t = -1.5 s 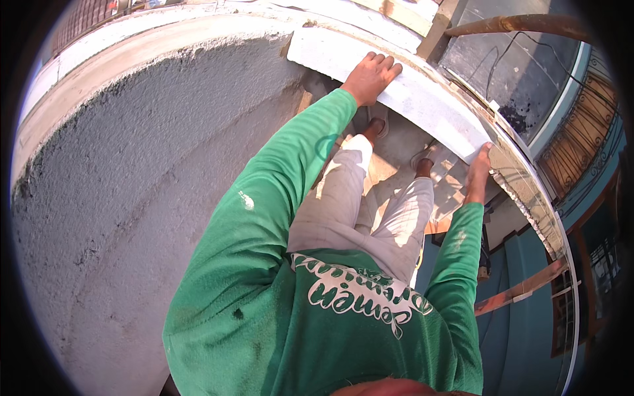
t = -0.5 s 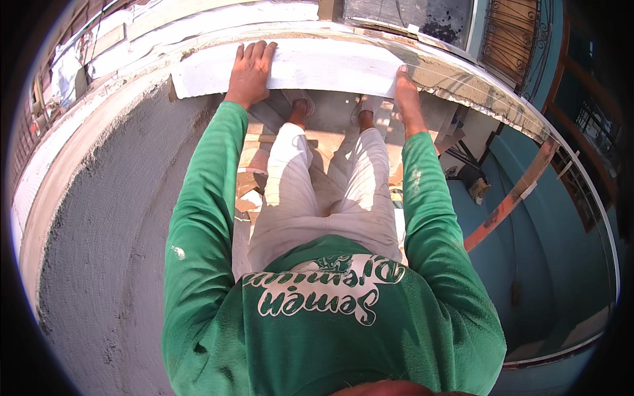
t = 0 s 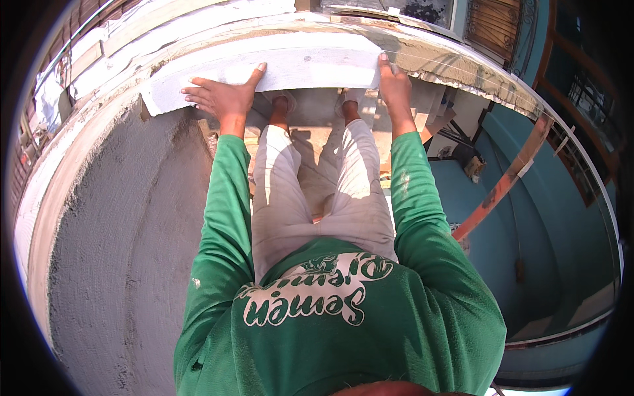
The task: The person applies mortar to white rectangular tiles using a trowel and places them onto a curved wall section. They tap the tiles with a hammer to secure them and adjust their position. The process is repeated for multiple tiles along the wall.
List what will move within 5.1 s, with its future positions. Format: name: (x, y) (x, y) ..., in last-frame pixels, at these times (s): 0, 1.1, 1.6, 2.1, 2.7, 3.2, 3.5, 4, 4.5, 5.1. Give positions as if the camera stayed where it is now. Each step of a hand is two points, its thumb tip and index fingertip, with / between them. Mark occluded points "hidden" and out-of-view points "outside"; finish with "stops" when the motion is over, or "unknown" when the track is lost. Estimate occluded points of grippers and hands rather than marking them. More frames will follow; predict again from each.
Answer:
long white masonry block: (267, 64) (266, 67) (263, 65) (264, 66) (257, 67) (243, 67) (235, 69) (226, 70) (232, 68) (254, 66)
left hand: (261, 71)/(192, 83) (249, 79)/(183, 89) (256, 80)/(186, 87) (252, 82)/(188, 84) (271, 65)/(197, 78) (275, 66)/(202, 79) (278, 65)/(204, 78) (279, 66)/(206, 79) (279, 67)/(205, 82) (272, 78)/(196, 87)
right hand: (384, 56)/(383, 70) (287, 74)/(301, 78) (256, 86)/(270, 88) (253, 89)/(259, 89) outside/(366, 3) outside outside/(268, 2) (218, 1)/(227, 3) outside (312, 15)/(325, 18)

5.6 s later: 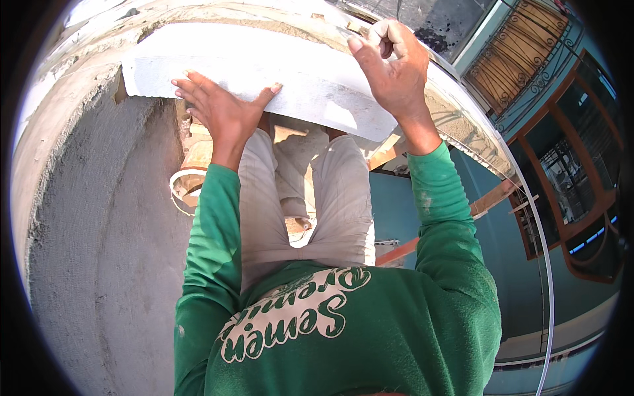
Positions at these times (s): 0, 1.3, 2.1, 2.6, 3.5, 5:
long white masonry block: (263, 74) (245, 63) (249, 62) (247, 60) (252, 62) (274, 69)
left hand: (275, 90)/(189, 75) (285, 76)/(197, 66) (239, 65)/(249, 52) (246, 63)/(251, 54) (232, 70)/(247, 48) (226, 53)/(149, 63)
right hand: (351, 44)/(370, 45) (346, 122)/(357, 67) (362, 119)/(365, 64) (364, 121)/(371, 62) (360, 117)/(365, 66) (396, 98)/(378, 92)

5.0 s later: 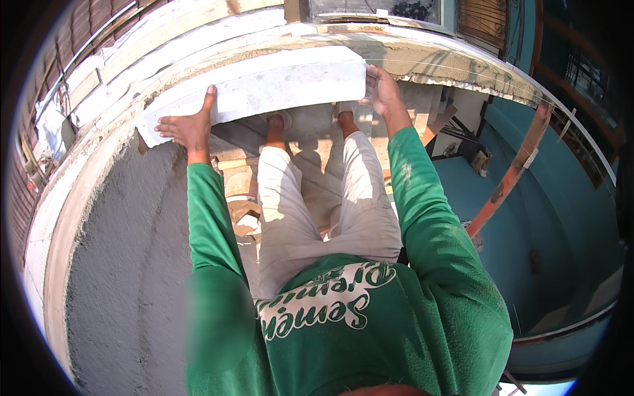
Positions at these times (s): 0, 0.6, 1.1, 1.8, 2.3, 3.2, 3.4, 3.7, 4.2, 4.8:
long white masonry block: (256, 87) (257, 85) (256, 87) (253, 87) (245, 92) (232, 99) (233, 94) (234, 93) (246, 92) (251, 89)
left hand: (213, 91)/(160, 121) (212, 88)/(159, 119) (214, 90)/(160, 120) (217, 92)/(159, 119) (225, 100)/(168, 122) (234, 102)/(194, 88) (239, 125)/(212, 83) (220, 113)/(214, 80) (214, 120)/(210, 76) (245, 107)/(183, 111)
right hand: (373, 64)/(359, 68) (353, 47)/(339, 55) (354, 50)/(341, 56) (352, 78)/(353, 71) (356, 78)/(356, 71) (364, 72)/(364, 65) (366, 77)/(365, 70) (367, 74)/(365, 69) (358, 76)/(359, 70) (350, 77)/(350, 71)

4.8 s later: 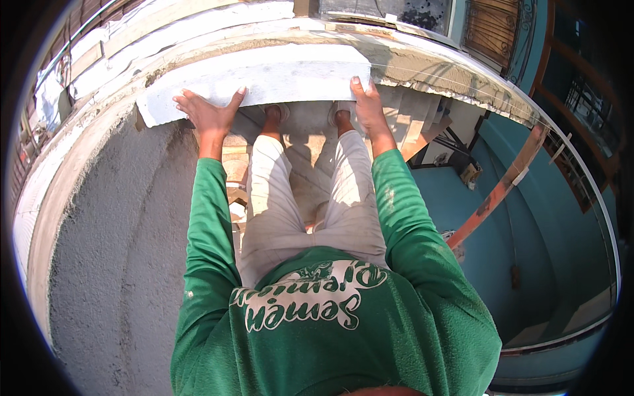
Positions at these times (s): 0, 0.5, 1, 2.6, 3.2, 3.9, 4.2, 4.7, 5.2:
long white masonry block: (256, 77) (255, 78) (248, 82) (246, 84) (246, 84) (242, 80) (238, 84) (243, 85) (256, 87)
left hand: (247, 95)/(184, 92) (246, 93)/(183, 90) (250, 87)/(186, 88) (322, 204)/(309, 193) (265, 153)/(245, 156) (225, 71)/(203, 108) (226, 74)/(198, 112) (224, 72)/(202, 107) (246, 114)/(225, 121)
right hand: (353, 78)/(353, 72) (353, 79)/(354, 74) (355, 75)/(358, 71) (412, 123)/(416, 102) (383, 67)/(386, 63) (364, 71)/(367, 75) (367, 71)/(369, 75) (364, 71)/(371, 78) (370, 82)/(375, 73)

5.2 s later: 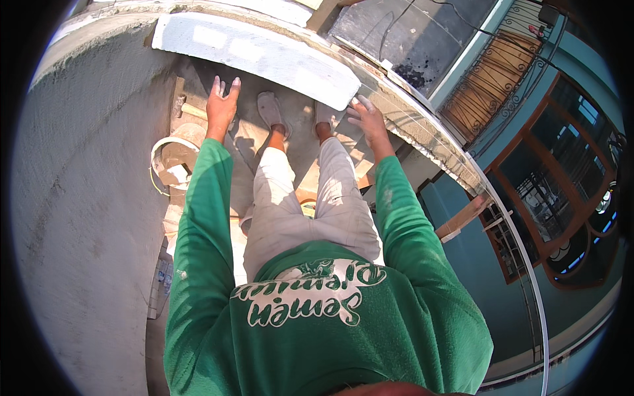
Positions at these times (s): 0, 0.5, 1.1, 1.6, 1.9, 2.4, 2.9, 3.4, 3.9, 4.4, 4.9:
long white masonry block: (258, 54) (258, 54) (258, 54) (258, 54) (258, 54) (258, 54) (246, 44) (235, 130) (253, 216) (251, 223) (222, 239)
left hand: (239, 80)/(215, 79) (284, 195)/(262, 181) (296, 204)/(274, 193) (291, 211)/(281, 205) (288, 218)/(282, 214) (257, 135)/(236, 109) (256, 35)/(264, 19) (242, 126)/(255, 102) (279, 200)/(268, 169) (275, 195)/(252, 179) (244, 207)/(221, 206)
right hand: (352, 102)/(358, 98) (363, 124)/(375, 115) (378, 114)/(399, 91) (365, 118)/(386, 102) (360, 100)/(394, 73) (340, 98)/(352, 51) (336, 98)/(349, 55) (357, 173)/(365, 128) (415, 215)/(382, 159) (308, 207)/(259, 192) (243, 246)/(216, 246)

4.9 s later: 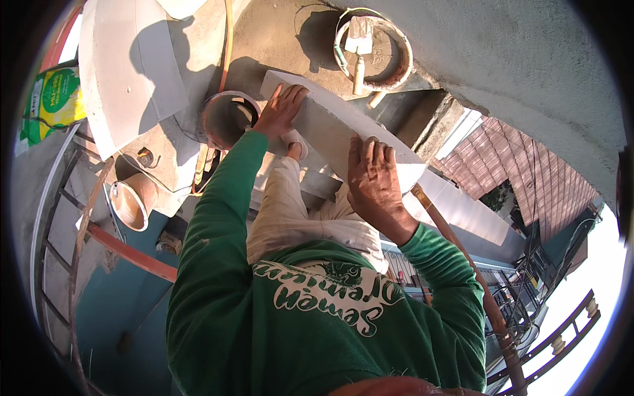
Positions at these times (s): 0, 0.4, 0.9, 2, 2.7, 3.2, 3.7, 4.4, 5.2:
long white masonry block: (339, 129) (312, 121) (252, 94) (267, 99) (284, 111) (272, 102) (257, 88) (266, 95) (298, 111)
metal trowel with wooden handle: (360, 48) (360, 48) (350, 55) (352, 110) (280, 123) (305, 117) (283, 117) (275, 92) (271, 115)
left hand: (295, 116)/(308, 89) (274, 153)/(267, 68) (219, 122)/(206, 47) (203, 115)/(223, 56) (221, 123)/(261, 98) (203, 109)/(239, 69) (192, 99)/(226, 37) (207, 117)/(233, 49) (253, 123)/(302, 75)
right hand: (360, 176)/(360, 135) (256, 119)/(263, 85) (361, 33)/(358, 29) (364, 141)/(367, 142) (313, 170)/(320, 164) (311, 135)/(306, 137) (299, 138)/(288, 146) (294, 112)/(285, 124) (326, 177)/(313, 191)

